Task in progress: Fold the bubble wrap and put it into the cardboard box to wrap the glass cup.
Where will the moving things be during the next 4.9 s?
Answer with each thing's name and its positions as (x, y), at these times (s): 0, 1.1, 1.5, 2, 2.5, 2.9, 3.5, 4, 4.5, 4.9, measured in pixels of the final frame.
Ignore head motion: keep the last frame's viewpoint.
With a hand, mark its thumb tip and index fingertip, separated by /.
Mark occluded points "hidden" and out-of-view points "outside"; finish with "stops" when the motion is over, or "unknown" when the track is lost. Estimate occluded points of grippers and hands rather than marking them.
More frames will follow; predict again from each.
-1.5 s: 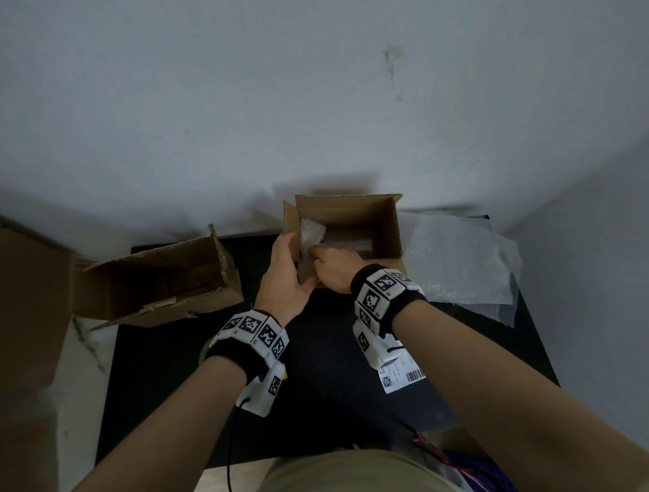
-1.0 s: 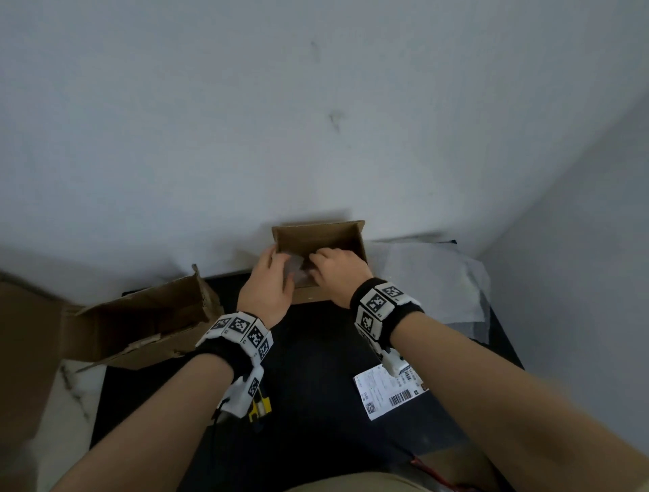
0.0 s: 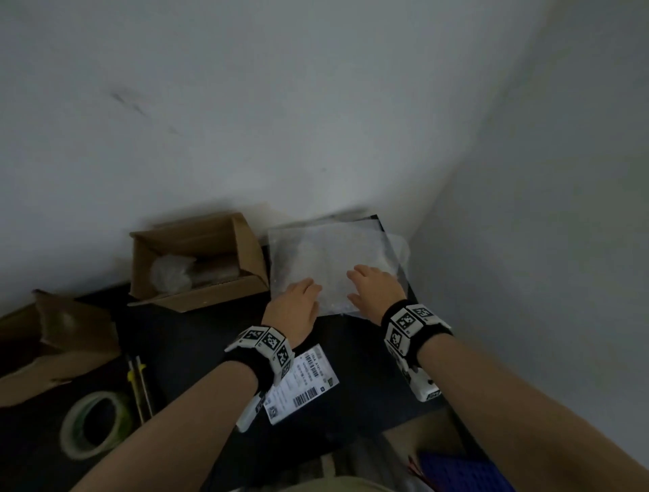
bubble wrap sheet: (331, 264) (340, 220) (284, 245) (230, 249) (183, 245) (174, 262) (162, 259) (169, 248) (172, 245) (186, 243)
left hand: (317, 299)/(320, 280) (310, 230)/(307, 230) (286, 195)/(287, 193) (200, 178)/(195, 166) (192, 255)/(165, 187) (177, 250)/(162, 215) (153, 248)/(146, 236) (153, 245)/(145, 229) (157, 253)/(159, 244) (180, 276)/(185, 283)
right hand: (348, 291)/(347, 268) (362, 239)/(371, 195) (284, 248)/(304, 189) (246, 225)/(251, 224) (184, 226)/(182, 206) (167, 234)/(166, 208) (174, 254)/(181, 225) (182, 248)/(184, 239) (199, 259)/(187, 229) (203, 247)/(209, 226)

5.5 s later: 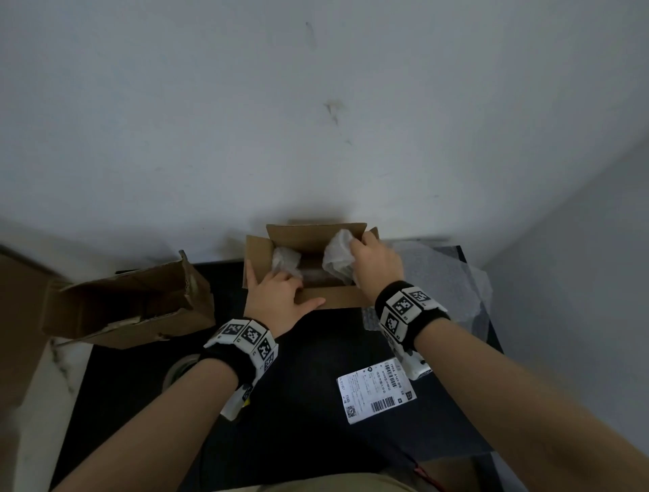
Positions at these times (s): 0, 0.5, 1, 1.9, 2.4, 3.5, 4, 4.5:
small cardboard box: (311, 266) (316, 269) (321, 256) stops
bubble wrap sheet: (436, 276) (436, 276) (436, 276) (436, 276) (436, 276) (436, 276) (447, 280) (464, 275)
left hand: (323, 295)/(304, 287) (324, 300)/(302, 285) (322, 289)/(316, 272) (338, 300)/(345, 260) (339, 274)/(342, 256) (421, 331)/(423, 311) (435, 313)/(429, 306) (462, 289)/(440, 284)
right hand: (359, 261)/(353, 244) (351, 269)/(355, 263) (363, 280)/(352, 270) (358, 272)/(350, 257) (359, 270)/(356, 257) (449, 342)/(442, 309) (461, 302)/(456, 297) (479, 267)/(474, 263)

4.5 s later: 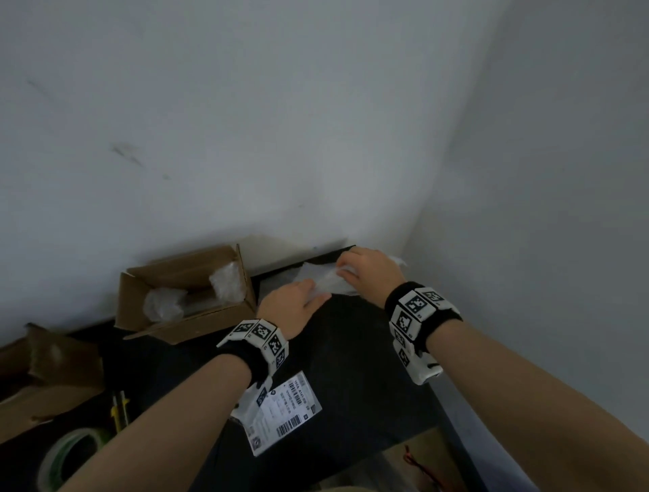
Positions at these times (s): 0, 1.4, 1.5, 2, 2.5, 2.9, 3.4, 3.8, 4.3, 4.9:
bubble wrap sheet: (327, 278) (318, 292) (322, 295) (317, 269) (264, 262) (228, 269) (179, 248) (154, 247) (151, 282) (173, 287)
bubble wrap sheet: (279, 281) (279, 281) (327, 335) (327, 331) (311, 347) stops
left hand: (327, 292)/(315, 291) (295, 321)/(304, 299) (289, 322)/(309, 302) (292, 296)/(297, 280) (253, 251)/(265, 227) (219, 215)/(226, 191) (161, 221)/(125, 158) (147, 266)/(125, 232) (141, 285)/(155, 270) (121, 296)/(103, 299)
right hand: (339, 267)/(339, 263) (347, 313)/(343, 300) (346, 319)/(343, 316) (351, 342)/(347, 339) (277, 277)/(284, 238) (241, 244)/(249, 227) (195, 224)/(194, 225) (172, 218)/(162, 213) (174, 255)/(170, 249) (217, 255)/(224, 243)

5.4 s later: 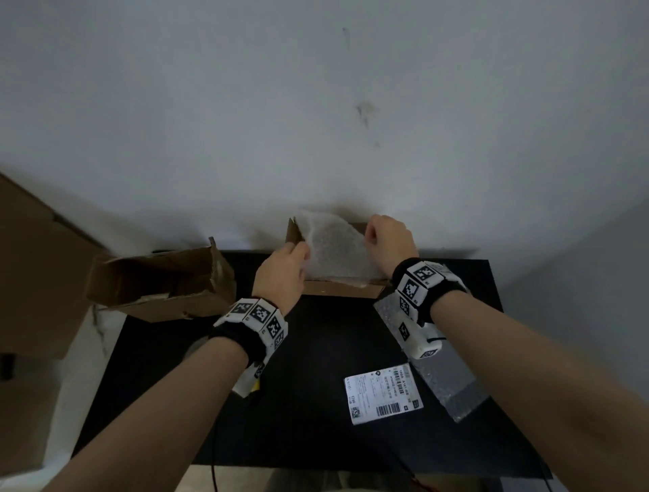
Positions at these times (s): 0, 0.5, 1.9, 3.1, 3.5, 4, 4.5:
bubble wrap sheet: (335, 249) (333, 249) (342, 254) (338, 254) (336, 253) (340, 255) (351, 256)
left hand: (304, 266)/(306, 255) (307, 261)/(300, 238) (323, 265)/(317, 251) (331, 288)/(303, 278) (326, 273)/(310, 276) (329, 273)/(316, 258) (334, 262)/(330, 246)
right hand: (373, 237)/(368, 240) (370, 262)/(360, 247) (371, 264)/(368, 239) (370, 275)/(366, 278) (373, 265)/(373, 253) (367, 272)/(371, 253) (366, 268)/(371, 242)

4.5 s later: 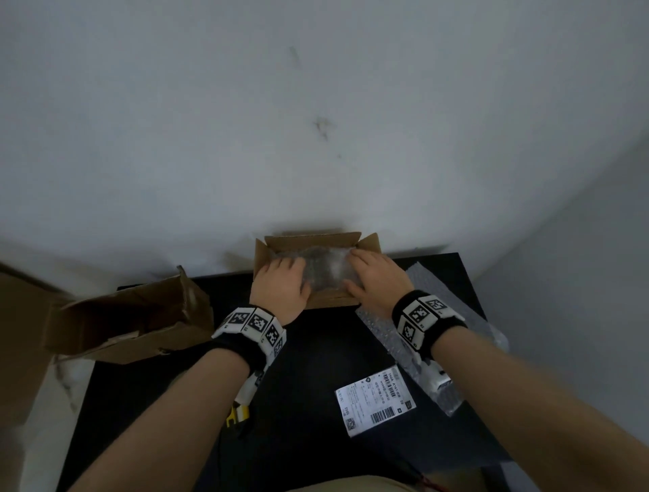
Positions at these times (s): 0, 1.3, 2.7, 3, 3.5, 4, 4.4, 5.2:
bubble wrap sheet: (327, 268) (316, 277) (316, 277) (316, 277) (316, 277) (316, 277) (316, 277) hidden
bubble wrap sheet: (431, 335) (434, 326) (476, 287) (455, 254) (326, 259) (312, 251) (307, 250) (314, 264)
left hand: (311, 276)/(305, 260) (416, 346)/(411, 335) (426, 285)/(428, 277) (384, 263)/(399, 262) (256, 308)/(279, 289) (269, 267)/(281, 249) (263, 285)/(271, 266) (283, 291)/(280, 298)
right hand: (343, 278)/(345, 251) (445, 356)/(437, 326) (517, 282)/(511, 277) (507, 260)/(497, 254) (385, 285)/(369, 275) (372, 271)/(363, 263) (367, 287)/(352, 271) (349, 290)/(343, 287)

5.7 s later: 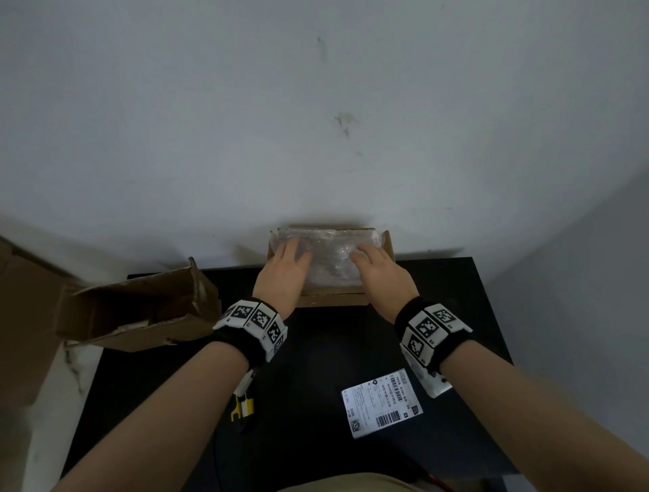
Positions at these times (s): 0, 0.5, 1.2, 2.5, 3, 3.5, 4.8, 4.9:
bubble wrap sheet: (329, 258) (328, 265) (327, 271) (327, 271) (323, 274) (317, 273) (337, 270) (337, 270)
left hand: (296, 278)/(310, 247) (302, 296)/(313, 254) (307, 296)/(294, 307) (309, 290)/(304, 295) (322, 301)/(316, 301) (322, 305)/(317, 294) (299, 296)/(297, 275) (311, 301)/(296, 277)
right hand: (370, 280)/(351, 252) (360, 280)/(351, 251) (366, 284)/(357, 259) (365, 281)/(356, 244) (356, 289)/(359, 262) (341, 288)/(335, 253) (376, 255)/(356, 226) (370, 257)/(356, 226)

